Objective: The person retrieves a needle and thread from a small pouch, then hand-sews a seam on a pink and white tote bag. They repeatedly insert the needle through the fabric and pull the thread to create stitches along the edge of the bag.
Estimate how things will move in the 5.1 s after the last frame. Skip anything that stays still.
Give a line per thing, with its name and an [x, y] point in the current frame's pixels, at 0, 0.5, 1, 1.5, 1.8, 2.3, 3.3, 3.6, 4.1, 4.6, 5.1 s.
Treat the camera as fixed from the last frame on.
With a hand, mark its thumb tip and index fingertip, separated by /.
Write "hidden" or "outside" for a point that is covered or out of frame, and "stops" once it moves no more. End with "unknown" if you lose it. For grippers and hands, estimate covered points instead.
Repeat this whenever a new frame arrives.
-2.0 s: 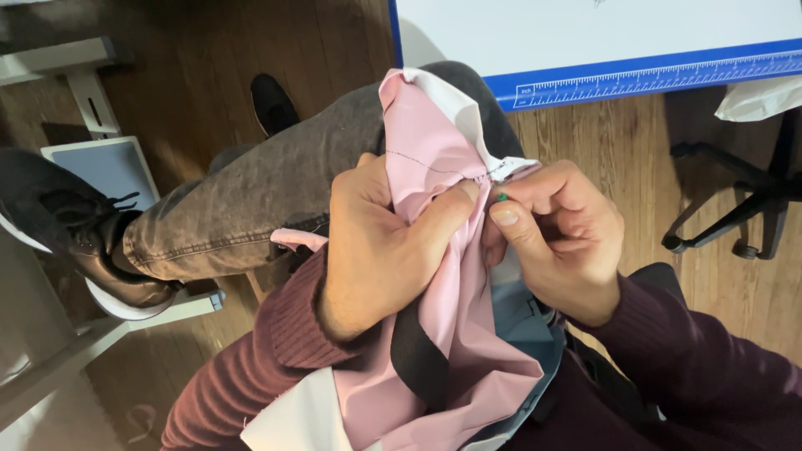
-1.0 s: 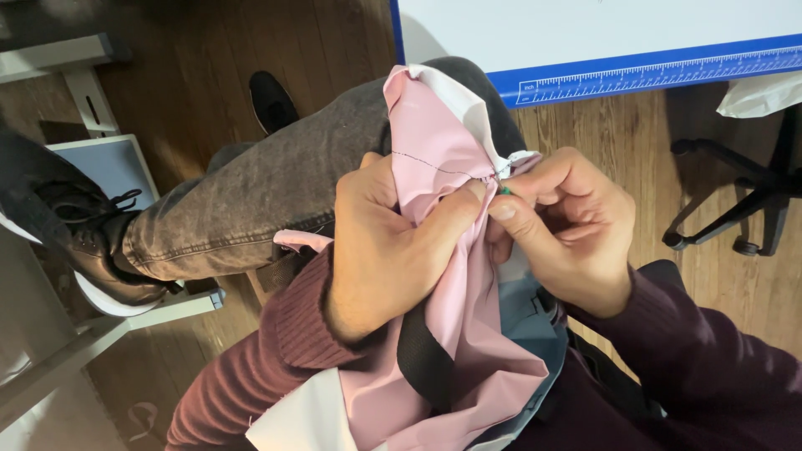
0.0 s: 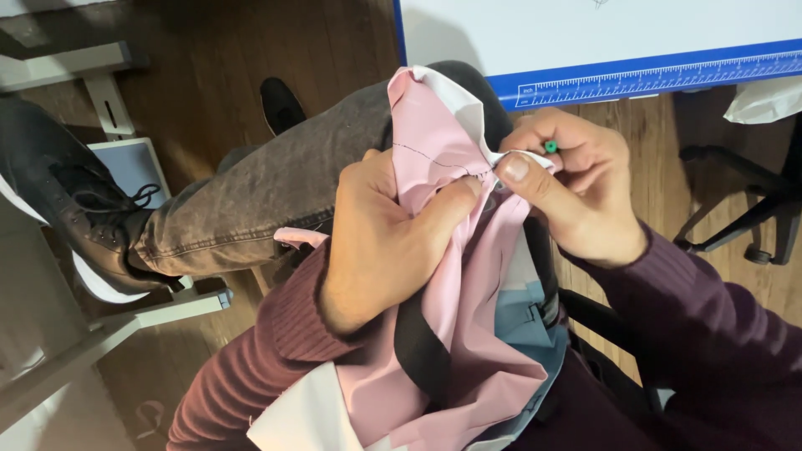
green-handled seam ripper: [550, 147] [651, 111] [518, 188] [512, 194] [512, 195] [511, 195] [564, 148] [550, 135] [587, 192] [505, 192] [507, 192]
right hand: [504, 169]/[508, 167] [643, 124]/[601, 137] [515, 210]/[515, 183] [510, 212]/[506, 186] [512, 213]/[506, 189] [510, 214]/[504, 186] [531, 162]/[538, 128] [513, 155]/[505, 152] [599, 189]/[580, 163] [514, 215]/[497, 194] [512, 211]/[496, 196]

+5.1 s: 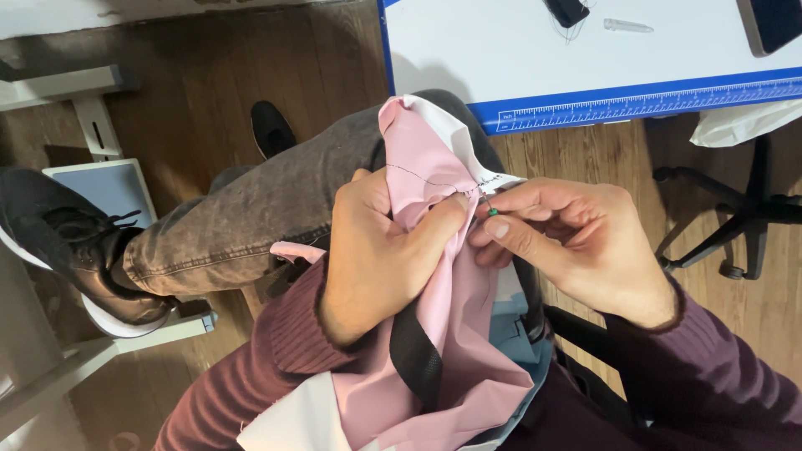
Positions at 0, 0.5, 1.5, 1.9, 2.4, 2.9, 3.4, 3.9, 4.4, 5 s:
green-handled seam ripper: [493, 210] [486, 202] [533, 152] [518, 225] [493, 211] [494, 211] [495, 212] [488, 199] [537, 171] [620, 154]
right hand: [498, 229]/[482, 215] [492, 220]/[479, 203] [519, 163]/[507, 164] [537, 227]/[527, 188] [494, 230]/[485, 218] [494, 230]/[485, 219] [494, 232]/[486, 220] [487, 220]/[484, 211] [496, 193]/[497, 179] [594, 186]/[569, 163]

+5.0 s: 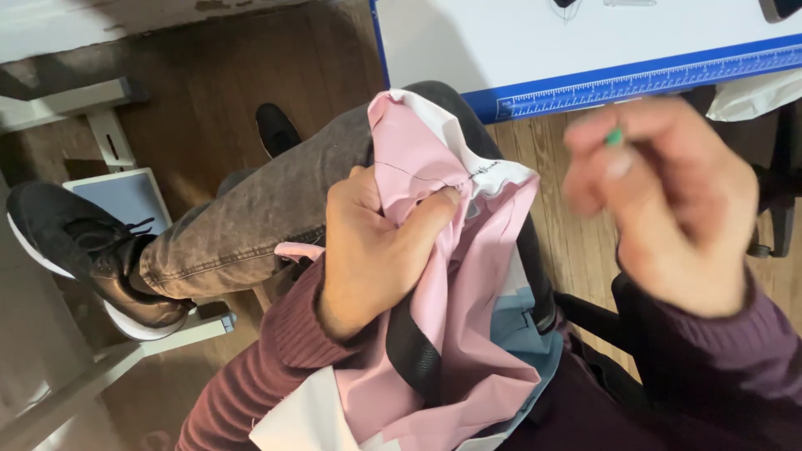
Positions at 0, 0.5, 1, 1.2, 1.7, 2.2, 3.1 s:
green-handled seam ripper: [614, 135] [488, 206] [488, 203] [488, 203] [489, 204] [483, 196] [549, 123]
left hand: [450, 196]/[456, 198] [447, 198]/[453, 204] [448, 197]/[454, 204] [449, 197]/[454, 208] [449, 197]/[456, 204] [447, 198]/[454, 205] [414, 201]/[431, 187]
right hand: [588, 170]/[563, 147] [491, 228]/[477, 218] [490, 223]/[475, 213] [490, 222]/[475, 215] [490, 222]/[475, 215] [483, 216]/[471, 213] [519, 139]/[518, 145]

